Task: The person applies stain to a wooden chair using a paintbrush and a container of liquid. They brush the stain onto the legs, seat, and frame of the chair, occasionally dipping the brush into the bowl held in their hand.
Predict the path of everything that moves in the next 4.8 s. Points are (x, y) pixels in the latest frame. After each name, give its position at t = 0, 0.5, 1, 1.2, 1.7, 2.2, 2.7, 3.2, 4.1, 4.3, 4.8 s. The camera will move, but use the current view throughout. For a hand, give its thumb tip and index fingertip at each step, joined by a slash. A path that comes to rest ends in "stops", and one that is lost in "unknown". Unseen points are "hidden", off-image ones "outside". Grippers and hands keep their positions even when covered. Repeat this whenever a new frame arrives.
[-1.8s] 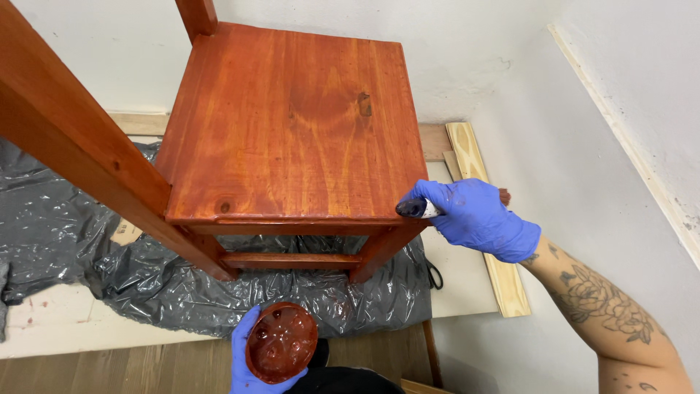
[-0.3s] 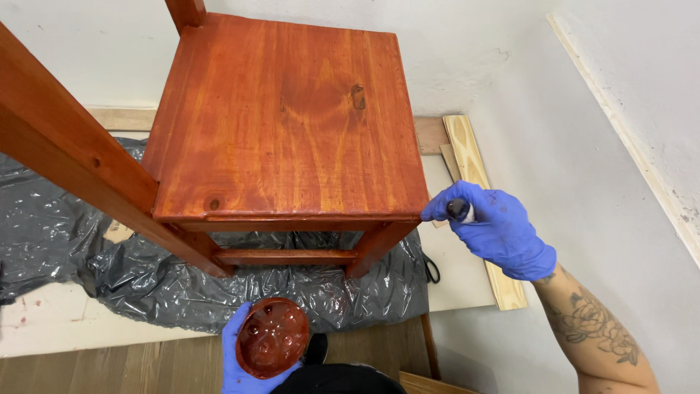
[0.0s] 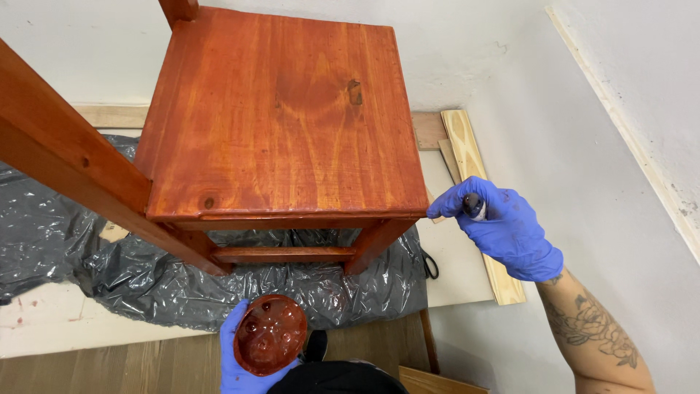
paintbrush with black-tipped white handle: (478, 209) (452, 250) (453, 251) (428, 259) (444, 286) (425, 242) (461, 246) (501, 248) (449, 263) (429, 267) (428, 289)
left hand: (299, 362)/(244, 302) (301, 363)/(244, 304) (302, 362)/(248, 301) (302, 362)/(245, 304) (300, 367)/(244, 307) (300, 362)/(241, 305) (303, 363)/(245, 304) (310, 351)/(254, 299) (309, 366)/(262, 298) (305, 371)/(255, 301) (300, 372)/(244, 308)
right hand: (465, 217)/(444, 211) (450, 238)/(430, 235) (440, 236)/(432, 233) (424, 248)/(413, 240) (415, 265)/(415, 266) (393, 217)/(423, 192) (431, 213)/(469, 202) (478, 214)/(513, 189) (435, 252)/(437, 232) (419, 265)/(419, 241) (417, 286)/(409, 251)

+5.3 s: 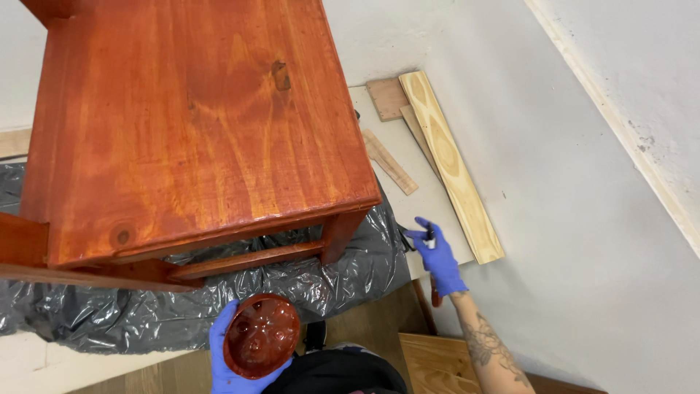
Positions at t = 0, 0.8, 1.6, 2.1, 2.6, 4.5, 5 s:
paintbrush with black-tipped white handle: (433, 254) (490, 255) (518, 264) (524, 270) (519, 271) (108, 123) (465, 128)
small bowl of red-brown stain: (261, 336) (257, 341) (267, 332) (267, 333) (267, 334) hidden (231, 321)
left hand: (294, 362)/(232, 304) (292, 351)/(226, 313) (246, 340)/(239, 306) unknown
right hand: (416, 242)/(417, 220) (457, 230)/(472, 199) (474, 233)/(505, 218) (504, 234)/(520, 202) (501, 235)/(508, 210) (73, 101)/(91, 86) (456, 124)/(473, 101)

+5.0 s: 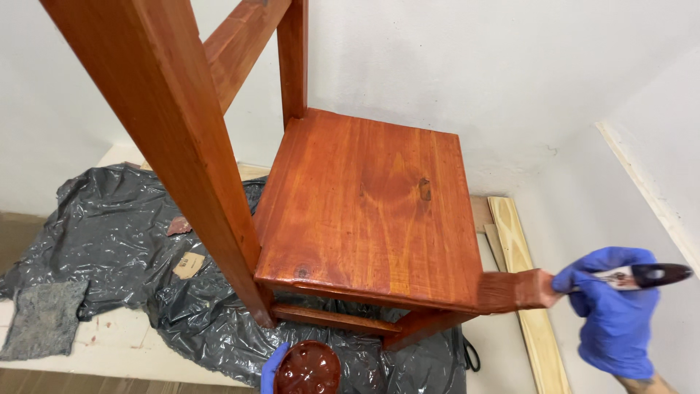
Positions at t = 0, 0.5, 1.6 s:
paintbrush with black-tipped white handle: (585, 282) (326, 178) (372, 203)
small bowl of red-brown stain: (307, 372) (278, 366) (265, 358)
left hand: (305, 383)/(284, 347) (259, 365)/(253, 343) (291, 389)/(244, 327)
right hand: (575, 276)/(597, 264) (315, 169)/(334, 149) (353, 189)/(361, 188)

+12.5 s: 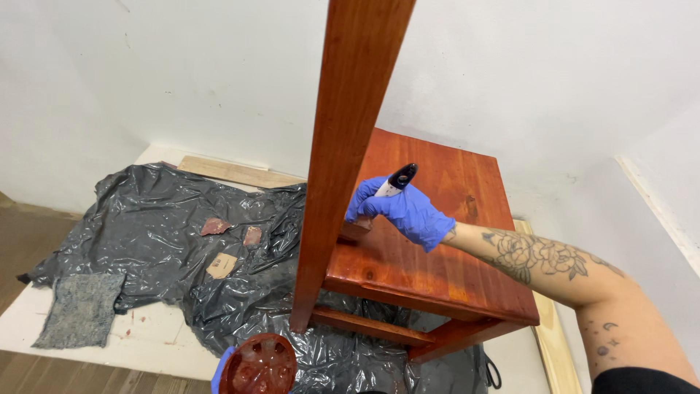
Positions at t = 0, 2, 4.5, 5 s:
paintbrush with black-tipped white handle: (378, 197) (371, 239) (485, 339) (508, 145)
right hand: (351, 208)/(344, 206) (357, 247)/(357, 250) (454, 333)/(471, 342) (486, 156)/(486, 148)

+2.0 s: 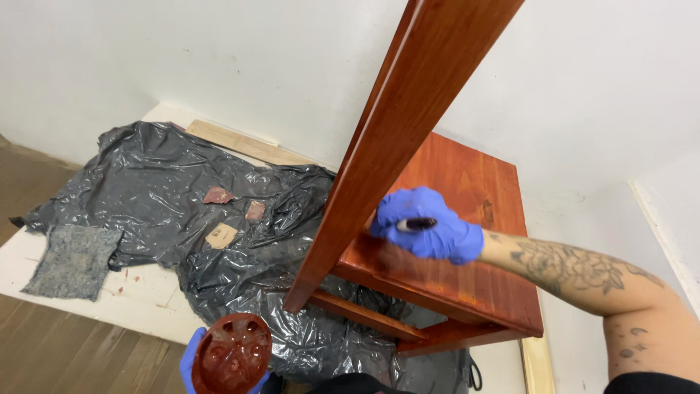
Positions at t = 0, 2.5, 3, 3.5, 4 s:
paintbrush with black-tipped white handle: (396, 225) (496, 338) (540, 151) (562, 302) outside
small bowl of red-brown stain: (232, 355) hidden hidden hidden (356, 346)
right hand: (383, 231)/(378, 234) (465, 328)/(480, 340) (516, 158)/(517, 150) (547, 308)/(531, 294) outside

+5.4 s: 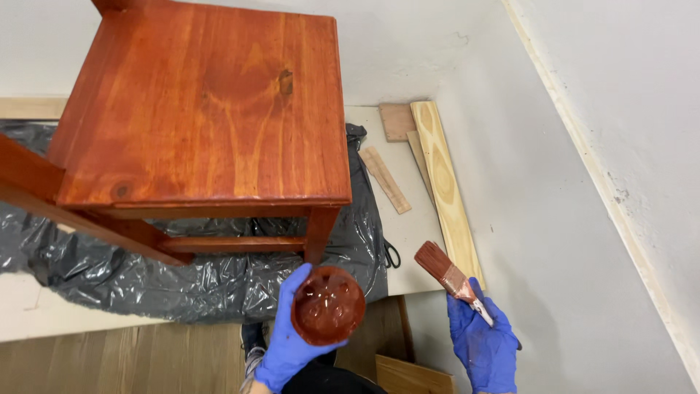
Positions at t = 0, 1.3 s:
paintbrush with black-tipped white handle: (468, 295) (420, 338)
small bowl of red-brown stain: (327, 305) (359, 302)
left hand: (349, 340)/(306, 267) (374, 324)/(334, 275)
right hand: (483, 298)/(471, 280) (405, 344)/(390, 330)

